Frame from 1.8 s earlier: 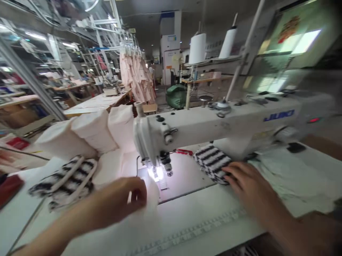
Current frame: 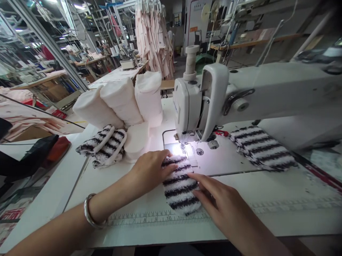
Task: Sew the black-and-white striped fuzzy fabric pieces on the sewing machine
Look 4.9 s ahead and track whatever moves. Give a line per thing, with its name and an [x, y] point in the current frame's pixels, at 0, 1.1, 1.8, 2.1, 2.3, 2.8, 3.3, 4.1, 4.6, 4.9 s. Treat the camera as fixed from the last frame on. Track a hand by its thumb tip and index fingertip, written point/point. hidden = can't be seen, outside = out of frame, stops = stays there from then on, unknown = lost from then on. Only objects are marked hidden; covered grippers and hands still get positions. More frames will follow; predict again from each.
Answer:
black-and-white striped fuzzy fabric piece: [180, 185] [183, 182] [183, 168] [183, 168] [183, 170] [180, 172] [180, 168] [176, 147] [172, 145] [174, 154]
left hand: [176, 165]/[171, 164] [177, 158]/[171, 159] [171, 166]/[184, 153] [173, 165]/[185, 154] [174, 166]/[183, 161] [171, 177]/[172, 180] [179, 183]/[187, 186] [174, 159]/[181, 160] [172, 156]/[180, 154] [174, 155]/[181, 155]
right hand: [198, 187]/[188, 175] [199, 192]/[187, 173] [204, 170]/[186, 160] [203, 174]/[185, 158] [203, 171]/[186, 161] [202, 170]/[192, 176] [199, 213]/[184, 190] [194, 179]/[179, 166] [208, 162]/[188, 156] [198, 175]/[181, 155]

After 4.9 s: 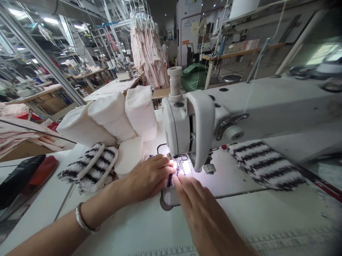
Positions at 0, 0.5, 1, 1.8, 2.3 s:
black-and-white striped fuzzy fabric piece: [168, 178] [172, 183] [172, 186] [172, 176] [170, 168]
left hand: [168, 177]/[177, 175] [165, 181]/[174, 178] [161, 185]/[179, 176] [178, 199]/[181, 201] [177, 195]/[184, 190]
right hand: [196, 201]/[176, 176] [199, 194]/[180, 179] [199, 192]/[180, 179] [228, 218]/[195, 194] [210, 209]/[186, 188]

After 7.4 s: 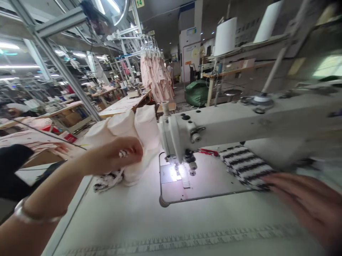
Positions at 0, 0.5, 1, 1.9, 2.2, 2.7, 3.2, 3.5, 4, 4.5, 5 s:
black-and-white striped fuzzy fabric piece: [246, 166] [250, 165] [204, 224] [169, 211] [170, 213] [168, 209] [171, 211] [175, 208] [172, 191] stops
left hand: [141, 161]/[139, 163] [233, 208]/[239, 218] [199, 212]/[202, 203] [166, 193]/[164, 189] [168, 188]/[167, 187] [167, 183]/[163, 186] [168, 184]/[165, 186] [168, 190]/[176, 182] [169, 188]/[180, 178] [166, 187]/[175, 183] [163, 197]/[165, 200]

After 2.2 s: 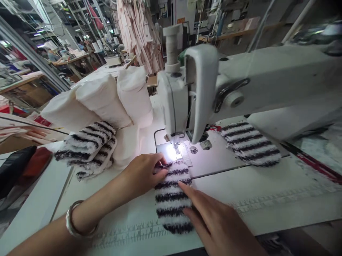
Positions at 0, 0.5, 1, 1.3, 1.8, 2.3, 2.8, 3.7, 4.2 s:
black-and-white striped fuzzy fabric piece: [174, 197] [171, 193] [174, 194] [181, 194] [176, 174] [174, 174] [174, 175] [171, 167] [167, 150]
left hand: [169, 170]/[166, 169] [167, 165]/[162, 168] [169, 165]/[164, 168] [170, 174]/[180, 164] [170, 170]/[182, 158] [167, 170]/[178, 164] [164, 180]/[166, 183] [170, 186]/[181, 186] [166, 164]/[175, 163]
right hand: [191, 206]/[178, 184] [195, 203]/[177, 181] [196, 204]/[181, 181] [202, 200]/[185, 182] [194, 176]/[178, 161] [198, 173]/[179, 164] [197, 168]/[185, 175] [194, 206]/[180, 188] [190, 177]/[174, 165]

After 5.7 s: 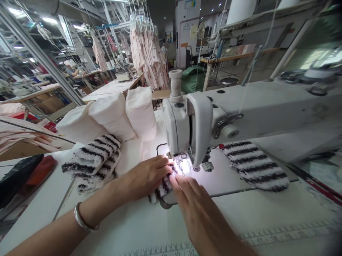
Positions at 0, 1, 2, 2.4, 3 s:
black-and-white striped fuzzy fabric piece: [162, 185] [179, 181] [168, 164] [161, 154] [160, 154]
left hand: [164, 175]/[174, 175] [176, 187]/[183, 180] [176, 186]/[184, 181] [169, 175]/[176, 169] [166, 186]/[177, 169]
right hand: [191, 199]/[173, 176] [207, 189]/[184, 176] [204, 197]/[184, 180] [204, 195]/[184, 179] [208, 204]/[188, 186]

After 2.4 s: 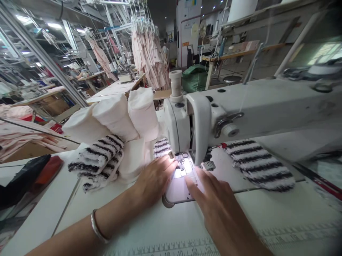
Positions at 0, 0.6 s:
left hand: [171, 174]/[178, 168] [168, 186]/[179, 169]
right hand: [206, 194]/[186, 179] [211, 204]/[190, 185]

